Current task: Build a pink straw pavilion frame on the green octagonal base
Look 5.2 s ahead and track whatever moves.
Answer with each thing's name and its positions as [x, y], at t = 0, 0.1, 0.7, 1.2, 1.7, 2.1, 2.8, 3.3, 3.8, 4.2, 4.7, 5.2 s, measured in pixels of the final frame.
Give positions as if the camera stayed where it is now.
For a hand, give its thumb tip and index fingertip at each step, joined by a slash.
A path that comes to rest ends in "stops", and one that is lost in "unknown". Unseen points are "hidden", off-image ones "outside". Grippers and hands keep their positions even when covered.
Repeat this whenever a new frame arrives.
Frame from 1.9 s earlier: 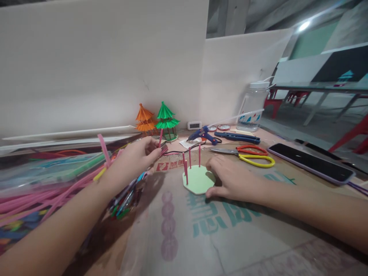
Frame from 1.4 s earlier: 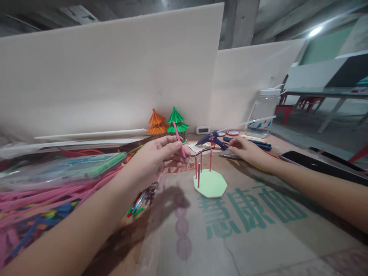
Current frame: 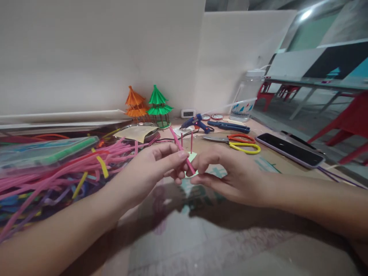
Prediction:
blue hot glue gun: [194, 120] [194, 120] [194, 120] [194, 120] [194, 120] [194, 120] [194, 120] [194, 120] [200, 111] [225, 115] [222, 148] [223, 148]
short pink straw: [183, 151] [184, 153] [183, 153] [178, 140] [182, 144] [164, 128] [152, 120] [151, 118] [147, 117] [153, 122] [158, 128] [161, 131]
left hand: [193, 154]/[186, 164] [196, 157]/[187, 167] [192, 153]/[187, 165] [181, 148]/[183, 151] [183, 153]/[183, 158] [177, 132]/[171, 138] [168, 119]/[157, 128] [171, 119]/[159, 122] [157, 111]/[153, 121] [159, 114]/[157, 125] [167, 122]/[165, 134] [168, 124]/[167, 137]
right hand: [191, 184]/[199, 179] [192, 177]/[197, 180] [192, 176]/[196, 171] [209, 122]/[214, 132] [204, 136]/[203, 138] [204, 138]/[203, 140] [207, 130]/[205, 124] [197, 129]/[199, 122] [199, 121]/[203, 126] [212, 124]/[210, 127] [204, 164]/[210, 154] [205, 164]/[210, 151]

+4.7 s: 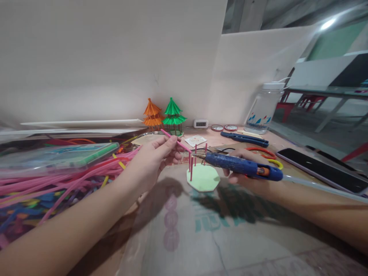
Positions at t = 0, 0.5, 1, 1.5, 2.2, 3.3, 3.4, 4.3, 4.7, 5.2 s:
blue hot glue gun: [240, 165] [241, 165] [241, 166] [241, 166] [244, 146] [204, 133] stops
short pink straw: [175, 140] [178, 143] [179, 143] [179, 143] [179, 144] [183, 148] [184, 150] [206, 163] [210, 169] [209, 173]
left hand: [184, 136]/[181, 146] [186, 137]/[183, 149] [187, 139]/[183, 149] [186, 138]/[184, 150] [189, 138]/[185, 151] [192, 147]/[183, 160] [192, 150]/[184, 163] [191, 176]/[186, 180] [187, 177]/[187, 172] [195, 189]/[190, 173]
right hand: [219, 179]/[225, 168] [221, 179]/[226, 165] [222, 179]/[226, 164] [223, 179]/[226, 164] [231, 153]/[232, 150] [224, 143]/[225, 143] [226, 141]/[228, 146] [199, 160]/[203, 161] [207, 163]/[210, 165] [205, 169]/[209, 170]

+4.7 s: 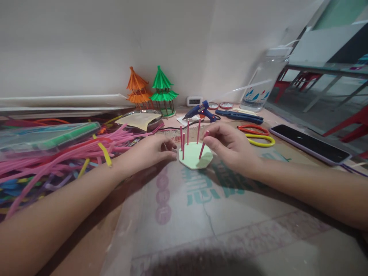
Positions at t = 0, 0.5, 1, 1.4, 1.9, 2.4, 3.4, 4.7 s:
short pink straw: [203, 146] [202, 150] [199, 154] [199, 154] [198, 155] [198, 155] [198, 155] [201, 158]
left hand: [180, 156]/[179, 152] [188, 168]/[183, 152] [191, 166]/[184, 148] [192, 167]/[186, 147] stops
right hand: [201, 140]/[204, 142] [198, 146]/[203, 147] [196, 149]/[201, 150] [196, 150]/[200, 151] [196, 152]/[199, 153] stops

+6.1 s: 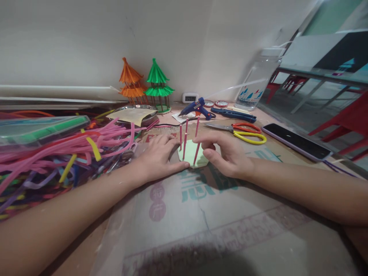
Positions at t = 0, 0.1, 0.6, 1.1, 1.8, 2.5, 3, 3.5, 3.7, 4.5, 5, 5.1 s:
green octagonal base with pink posts: [194, 153] [194, 153] [194, 153] [193, 151] [192, 150] [188, 151] stops
short pink straw: [197, 153] [197, 153] [197, 153] [198, 150] [193, 150] [183, 153] [170, 147] stops
left hand: [188, 163]/[183, 143] [188, 163]/[183, 143] [185, 163]/[181, 145] [187, 162]/[176, 146] [182, 156]/[176, 142] [169, 153]/[176, 144] [150, 132]/[156, 130] [152, 135]/[150, 139] [149, 133]/[150, 136] [150, 139]/[152, 138] [176, 162]/[179, 146] [175, 162]/[177, 148]
right hand: [202, 151]/[193, 144] [202, 151]/[193, 144] [206, 121]/[211, 132] [198, 128]/[202, 135] [198, 134]/[202, 142] [201, 164]/[196, 159] [200, 171]/[196, 171] [202, 173]/[197, 176] [202, 176]/[196, 177] [198, 161]/[197, 135] [194, 167]/[184, 139] [194, 167]/[186, 140]

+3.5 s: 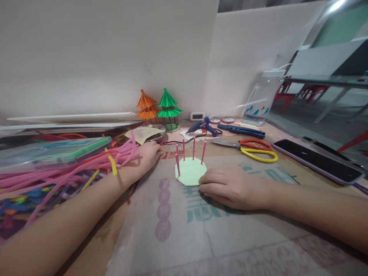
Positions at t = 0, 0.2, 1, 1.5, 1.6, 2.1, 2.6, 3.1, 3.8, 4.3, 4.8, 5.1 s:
short pink straw: [178, 165] [178, 165] [178, 165] [179, 164] [179, 164] [179, 164] [179, 166] [179, 171] [180, 174] [179, 173] [176, 172] [174, 170]
left hand: [162, 151]/[160, 155] [159, 150]/[160, 153] [159, 156]/[161, 154] [182, 180]/[186, 163] [182, 179]/[184, 165] [182, 177]/[183, 166] [183, 174]/[187, 158] [182, 171]/[186, 156] [180, 171]/[187, 154] [179, 170]/[187, 154] [176, 165]/[188, 151] [176, 164]/[190, 150]
right hand: [207, 193]/[203, 195] [207, 196]/[201, 196] [204, 179]/[203, 152] [200, 186]/[191, 157] [201, 185]/[192, 157] [201, 185]/[192, 156] [202, 186]/[196, 155] [201, 187]/[196, 155] [201, 188]/[195, 154] [201, 188]/[193, 153] [202, 184]/[196, 157] [203, 180]/[198, 159]

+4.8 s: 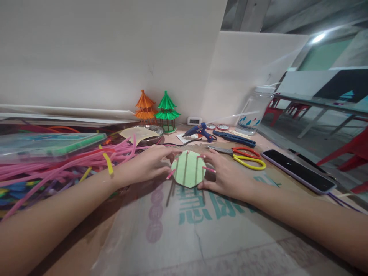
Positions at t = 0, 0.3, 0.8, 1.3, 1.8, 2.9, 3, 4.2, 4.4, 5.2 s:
short pink straw: [171, 174] [169, 172] [173, 167] [175, 161] stops
short pink straw: hidden hidden hidden hidden hidden [182, 145] [182, 145] [178, 158] [177, 157] [172, 149]
left hand: [171, 167]/[184, 154] [172, 165]/[186, 153] [176, 170]/[184, 162] [155, 149]/[158, 151] [154, 150]/[155, 154] [178, 155]/[181, 161] [179, 156]/[181, 161] [185, 142]/[178, 150] [182, 144]/[178, 144] [177, 130]/[163, 124]
right hand: [196, 187]/[191, 160] [196, 183]/[193, 162] [196, 183]/[193, 162] [197, 182]/[193, 154] [202, 168]/[201, 146] [187, 141]/[178, 130] [188, 140]/[179, 131] [169, 165]/[174, 170] [168, 167]/[174, 172] [173, 167]/[171, 155]

